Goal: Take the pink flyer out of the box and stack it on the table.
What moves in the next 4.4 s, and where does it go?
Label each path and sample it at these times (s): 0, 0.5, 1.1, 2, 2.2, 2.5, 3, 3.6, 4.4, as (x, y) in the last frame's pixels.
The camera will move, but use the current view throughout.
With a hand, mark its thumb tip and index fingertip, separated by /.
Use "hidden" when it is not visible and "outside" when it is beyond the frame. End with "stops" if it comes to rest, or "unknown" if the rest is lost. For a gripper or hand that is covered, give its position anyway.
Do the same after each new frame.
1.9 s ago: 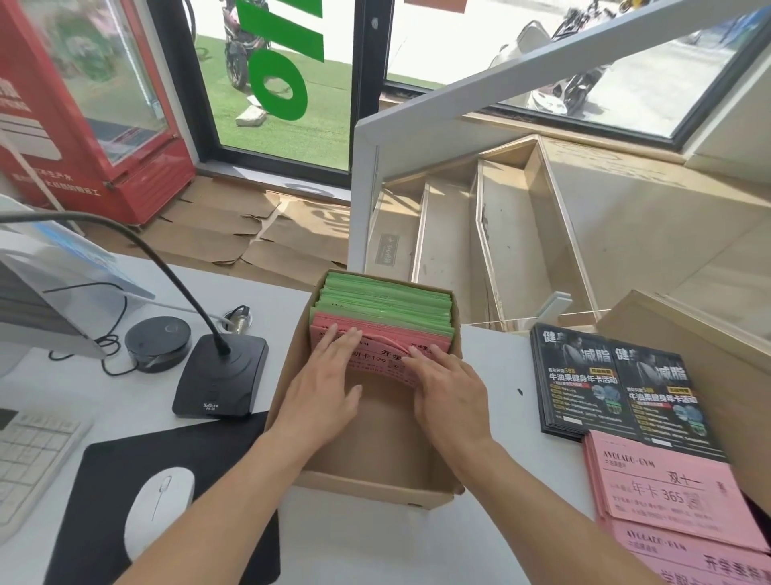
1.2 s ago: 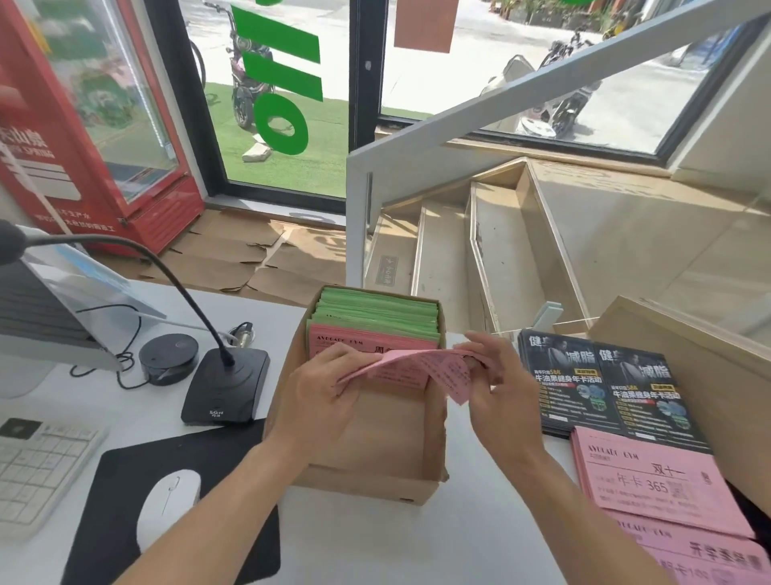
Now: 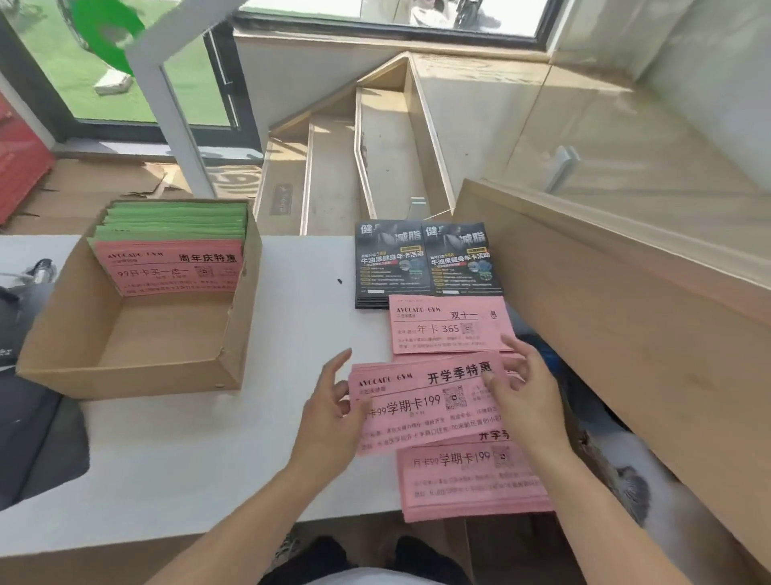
bunch of pink semester-card flyers: (428, 402) (463, 389) (463, 384) (473, 382) stops
bunch of pink anniversary flyers: (171, 268) (171, 268) (171, 268) (171, 268) (171, 268) (171, 268) (178, 264) (174, 269) (180, 285)
left hand: (369, 394)/(355, 352) (416, 383)/(376, 345) (441, 394)/(422, 362) (241, 320)/(233, 286) (159, 304)/(144, 264) (157, 290)/(147, 238) (163, 287)/(153, 239) (154, 290)/(139, 233) (142, 289)/(136, 252)
right hand: (488, 370)/(501, 335) (519, 380)/(537, 337) (510, 389)/(503, 356) (322, 325)/(310, 290) (242, 298)/(224, 262) (207, 280)/(191, 247) (222, 286)/(200, 272) (227, 288)/(193, 253) (218, 288)/(191, 268)

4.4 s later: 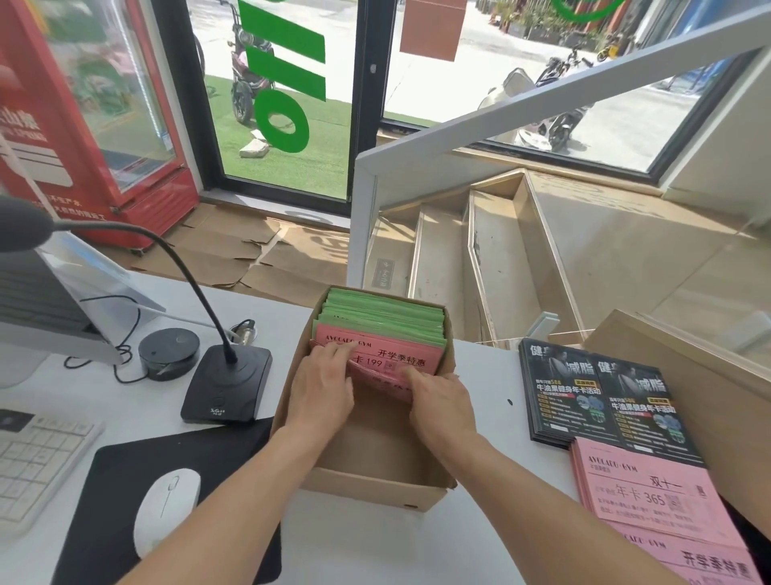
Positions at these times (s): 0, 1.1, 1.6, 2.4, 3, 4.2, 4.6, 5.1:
bunch of pink anniversary flyers: (379, 380) outside outside outside outside outside stops
left hand: (347, 378)/(350, 341) outside/(476, 578) outside/(532, 561) outside outside (495, 542)/(488, 486) (342, 414)/(357, 360) (337, 373)/(346, 321)
right hand: (423, 395)/(397, 368) outside/(569, 546) outside/(699, 557) outside outside (536, 551)/(533, 496) (412, 401)/(404, 357) (412, 386)/(397, 352)

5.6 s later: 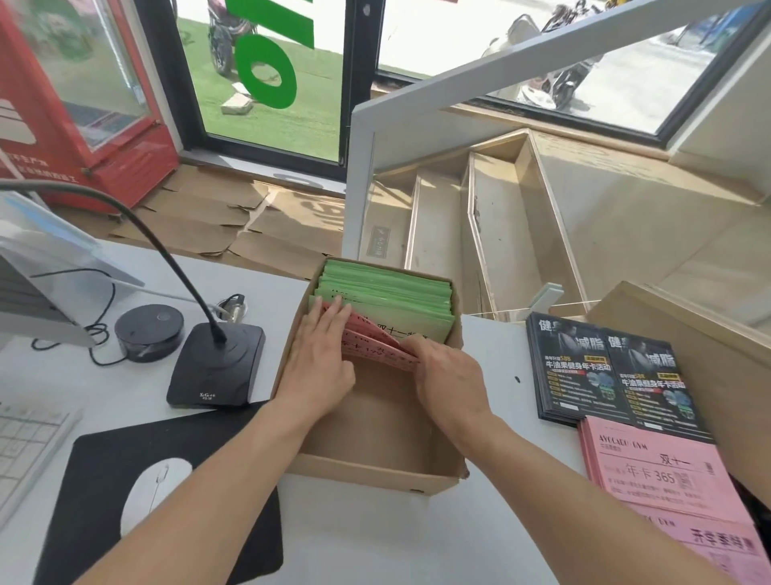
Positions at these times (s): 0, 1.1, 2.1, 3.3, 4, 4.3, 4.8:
bunch of pink season-card flyers: (376, 344) (387, 358) outside outside outside outside outside
left hand: (338, 355)/(342, 295) (344, 340)/(353, 331) (475, 583)/(466, 525) (668, 548)/(603, 490) outside/(654, 511) outside/(695, 543) outside
right hand: (430, 369)/(404, 346) (416, 357)/(405, 335) (608, 581)/(606, 544) (770, 567)/outside outside outside outside

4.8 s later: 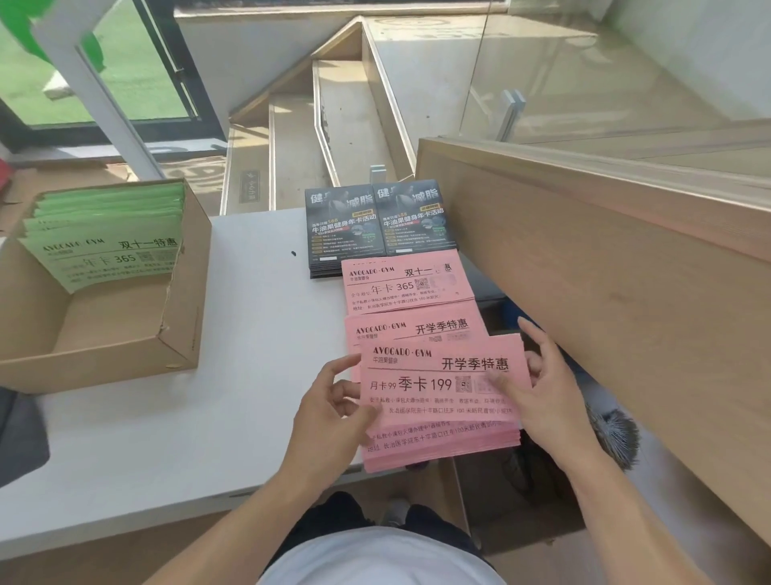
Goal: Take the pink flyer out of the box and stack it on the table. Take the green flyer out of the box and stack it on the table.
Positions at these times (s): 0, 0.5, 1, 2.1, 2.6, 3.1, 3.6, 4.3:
bunch of pink season-card flyers: (413, 327) (413, 327) (413, 327) (419, 339) stops
few pink season-card flyers: (443, 385) (433, 408) (427, 409) (439, 409) (439, 409) (427, 408) (429, 410) (459, 406)
left hand: (377, 407)/(364, 361) (383, 429)/(326, 364) (401, 424)/(366, 375) (394, 379)/(383, 357) (387, 357)/(342, 327) (380, 371)/(343, 347) (363, 378)/(366, 374) (227, 351)/(221, 328)
right hand: (484, 373)/(519, 320) (473, 385)/(519, 333) (467, 374)/(496, 330) (459, 336)/(461, 321) (459, 338)/(471, 310) (458, 364)/(480, 325) (467, 365)/(483, 327) (300, 346)/(299, 304)

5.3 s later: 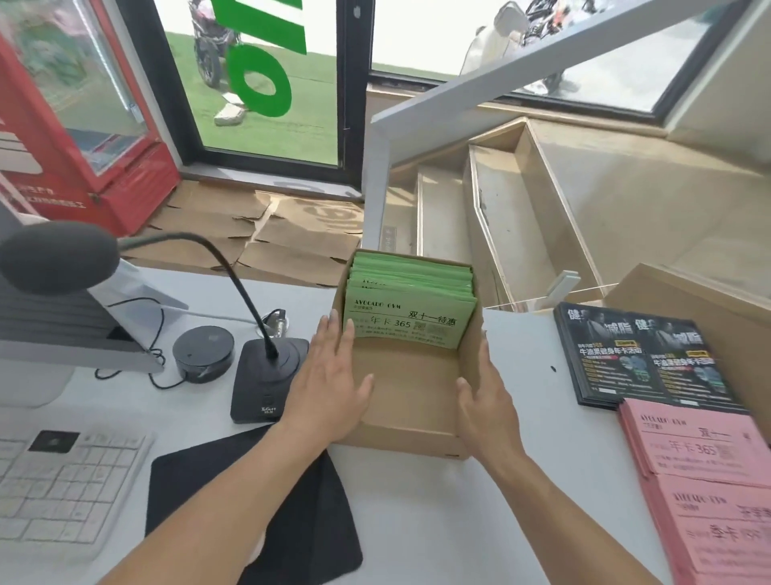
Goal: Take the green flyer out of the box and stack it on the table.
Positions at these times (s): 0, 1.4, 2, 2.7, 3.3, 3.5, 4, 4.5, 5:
bunch of green flyers: (407, 318) (479, 410) (537, 504) (550, 453) (554, 428) (553, 431) (557, 433) (564, 434) (555, 435)
left hand: (372, 367)/(347, 311) (467, 428)/(449, 335) (526, 528)/(530, 516) (529, 441)/(509, 388) (527, 434)/(499, 383) (528, 439)/(496, 388) (535, 455)/(498, 402) (550, 462)/(533, 406) (400, 361)/(404, 319)
right hand: (461, 379)/(485, 333) (543, 391)/(520, 386) (616, 512)/(604, 497) (624, 456)/(604, 411) (572, 472)/(561, 447) (586, 495)/(565, 457) (589, 480)/(570, 461) (563, 474)/(555, 446) (465, 372)/(456, 349)

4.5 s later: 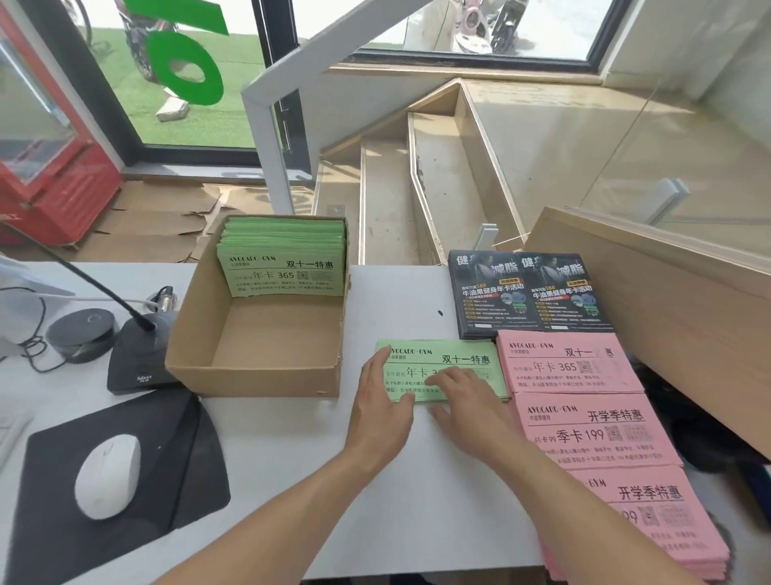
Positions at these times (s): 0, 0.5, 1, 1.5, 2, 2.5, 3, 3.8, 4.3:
bunch of green flyers: (283, 273) (283, 273) (283, 273) (278, 285) (272, 271) (391, 391) (410, 433) (443, 372) (442, 364)
left hand: (404, 392)/(388, 344) (255, 316)/(254, 276) (243, 305)/(233, 260) (249, 302)/(229, 251) (242, 302)/(243, 273) (345, 400)/(340, 389) (357, 436)/(363, 397) (392, 362)/(397, 327) (404, 378)/(383, 337)
right hand: (431, 405)/(427, 381) (320, 320)/(312, 300) (318, 281)/(301, 247) (324, 280)/(303, 260) (316, 266)/(297, 253) (432, 391)/(422, 368) (461, 433)/(449, 396) (481, 358)/(464, 332) (463, 390)/(429, 359)

